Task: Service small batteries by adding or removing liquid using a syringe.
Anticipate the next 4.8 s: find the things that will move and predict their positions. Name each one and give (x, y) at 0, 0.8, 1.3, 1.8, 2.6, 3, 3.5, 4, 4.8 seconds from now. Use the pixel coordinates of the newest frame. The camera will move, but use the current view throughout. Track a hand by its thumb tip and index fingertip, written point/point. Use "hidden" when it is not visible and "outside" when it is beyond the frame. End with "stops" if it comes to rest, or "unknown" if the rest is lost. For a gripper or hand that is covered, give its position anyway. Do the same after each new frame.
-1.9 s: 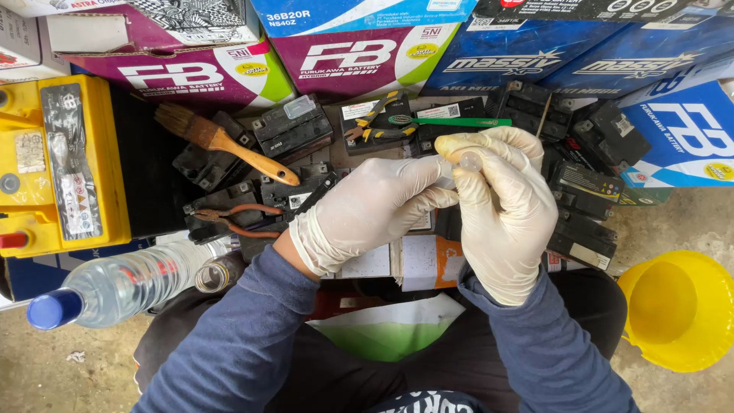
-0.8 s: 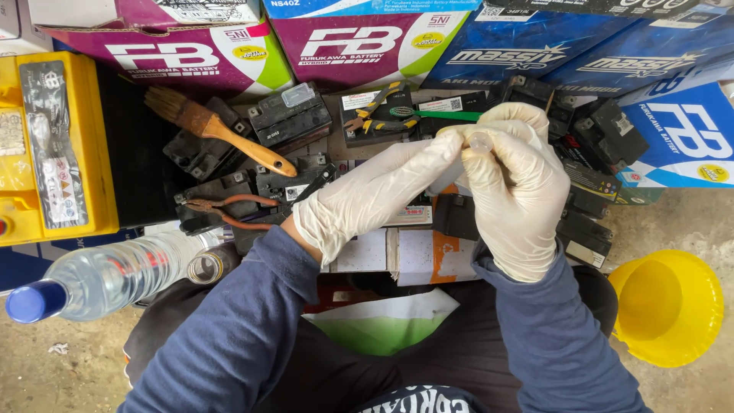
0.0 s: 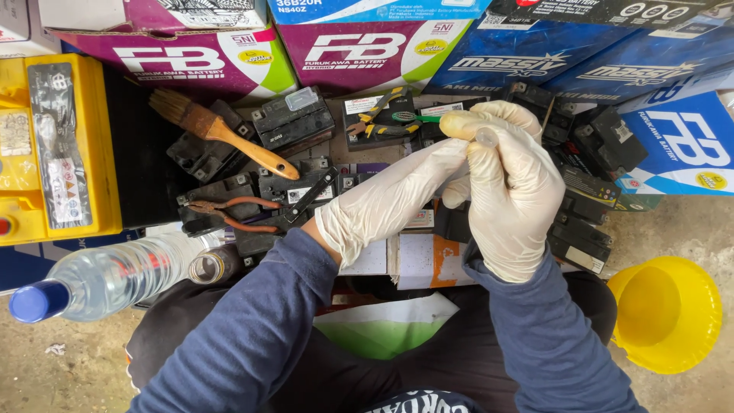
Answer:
clear plastic syringe: (461, 168) (459, 172) (461, 170) (458, 172) (468, 163) (478, 156) stops
left hand: (466, 146)/(475, 185) (465, 146)/(499, 127) (470, 148)/(475, 177) (467, 150)/(500, 136) (462, 148)/(494, 143) (462, 147)/(495, 170) (460, 144)/(493, 173) (471, 149)/(502, 167) (473, 154)/(500, 177)
right hand: (479, 137)/(456, 123) (488, 132)/(455, 119) (488, 134)/(454, 121) (487, 135)/(450, 123) (499, 113)/(466, 114) (526, 93)/(489, 89) (534, 81)/(492, 78) (536, 89)/(500, 80) (563, 166)/(575, 102)

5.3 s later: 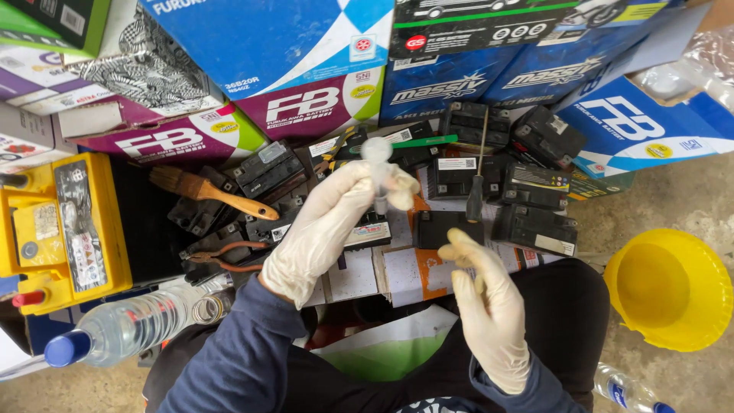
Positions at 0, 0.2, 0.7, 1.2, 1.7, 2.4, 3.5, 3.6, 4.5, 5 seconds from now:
clear plastic syringe: (378, 178) (416, 219) (658, 371) (698, 350) (662, 320) (654, 312) (661, 311) (669, 312) (593, 299) (360, 211)
left hand: (369, 185)/(403, 188) (396, 238)/(431, 240) (618, 347)/(644, 353) (675, 357)/(667, 345) (636, 334)/(637, 319) (632, 311)/(624, 299) (646, 307)/(623, 290) (643, 306)/(624, 290) (557, 301)/(593, 279) (348, 242)/(380, 220)
right hand: (457, 275)/(456, 235) (467, 314)/(468, 262) outside/(677, 310) (631, 369)/(686, 331) (603, 332)/(660, 304) (608, 318)/(639, 297) (636, 301)/(641, 293) (646, 303)/(654, 298) (604, 311)/(585, 262) (365, 203)/(339, 164)

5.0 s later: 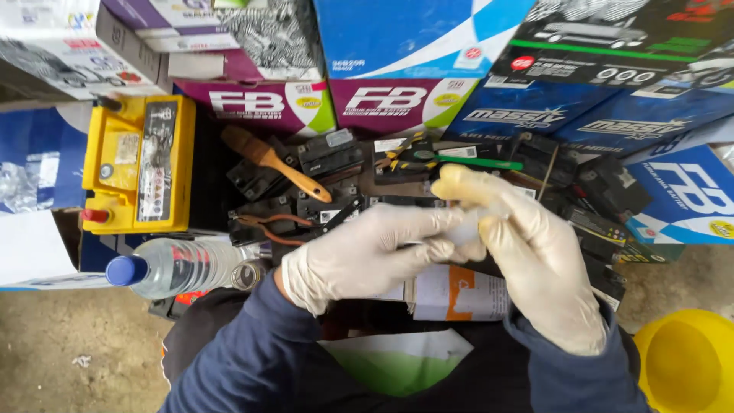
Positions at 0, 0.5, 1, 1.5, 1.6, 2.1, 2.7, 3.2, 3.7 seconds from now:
clear plastic syringe: (468, 226) (401, 168) (386, 169) (376, 179) (372, 183) (370, 186) (377, 182) (383, 176) (384, 178)
left hand: (450, 252)/(478, 239) (390, 183)/(416, 182) (380, 182)/(411, 165) (375, 192)/(404, 185) (372, 197)/(382, 206) (372, 198)/(385, 208) (382, 197)/(396, 195) (391, 200)/(393, 187) (390, 199)/(393, 185)
right hand: (491, 220)/(451, 178) (413, 143)/(396, 138) (395, 146)/(379, 144) (376, 174)/(358, 146) (371, 178)/(353, 154) (366, 184)/(349, 172) (378, 172)/(362, 161) (385, 157)/(370, 147) (393, 153)/(385, 145)

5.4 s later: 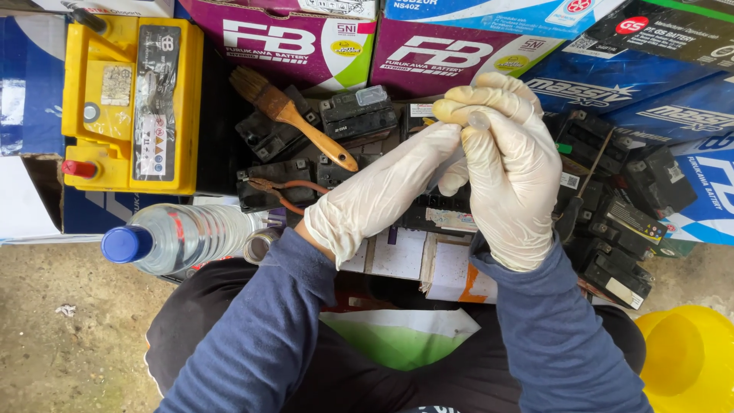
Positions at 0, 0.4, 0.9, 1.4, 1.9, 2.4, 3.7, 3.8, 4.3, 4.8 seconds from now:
clear plastic syringe: (447, 163) (459, 147) (489, 133) outside outside outside outside outside (672, 341) (518, 161)
left hand: (450, 134)/(485, 125) (452, 134)/(487, 170) (461, 142)/(519, 150) outside/(723, 406) outside (687, 408)/(674, 403) (714, 410)/outside outside (608, 323)/(713, 321) (487, 183)/(475, 190)
right hand: (474, 124)/(444, 105) (497, 77)/(463, 74) (548, 73)/(524, 34) outside/(677, 311) outside (643, 402)/(702, 392) outside outside (693, 364)/(682, 283) (563, 142)/(509, 112)

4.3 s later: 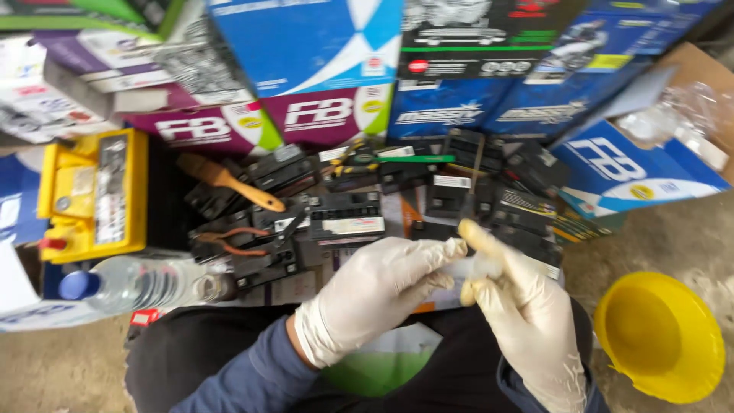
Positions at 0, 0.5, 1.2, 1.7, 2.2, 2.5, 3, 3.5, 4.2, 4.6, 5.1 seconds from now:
clear plastic syringe: (464, 268) (318, 169) (308, 165) (307, 172) (305, 185) (305, 189) (302, 195) (301, 192) (288, 185) (301, 186) (303, 181)
left hand: (435, 272)/(459, 241) (312, 189)/(313, 196) (305, 181)/(323, 172) (306, 185)/(318, 184) (304, 198)/(319, 186) (304, 200)/(322, 183) (304, 204)/(321, 188) (301, 201)/(319, 185) (282, 167)/(314, 175) (302, 170)/(334, 167) (303, 170)/(332, 167)
right hand: (476, 280)/(470, 228) (313, 150)/(306, 142) (300, 148)/(297, 143) (302, 156)/(296, 150) (301, 176)/(289, 165) (302, 180)/(290, 171) (299, 185)/(285, 178) (300, 182)/(286, 173) (288, 167)/(275, 147) (287, 166)/(284, 154) (289, 160)/(290, 156)

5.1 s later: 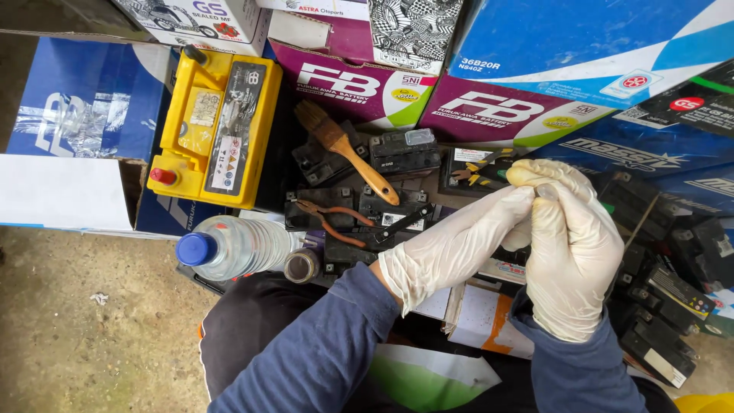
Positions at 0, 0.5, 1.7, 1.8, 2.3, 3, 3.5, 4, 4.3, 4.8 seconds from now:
clear plastic syringe: (528, 212) (539, 203) (598, 204) (599, 206) outside outside outside outside outside outside
left hand: (530, 196)/(560, 201) (530, 199)/(549, 213) (575, 209)/(605, 234) (582, 215)/(614, 230) outside outside outside outside outside outside
right hand: (548, 191)/(523, 174) (566, 177)/(534, 165) (659, 184)/(648, 138) (671, 229)/(675, 168) outside/(674, 368) outside outside outside outside outside

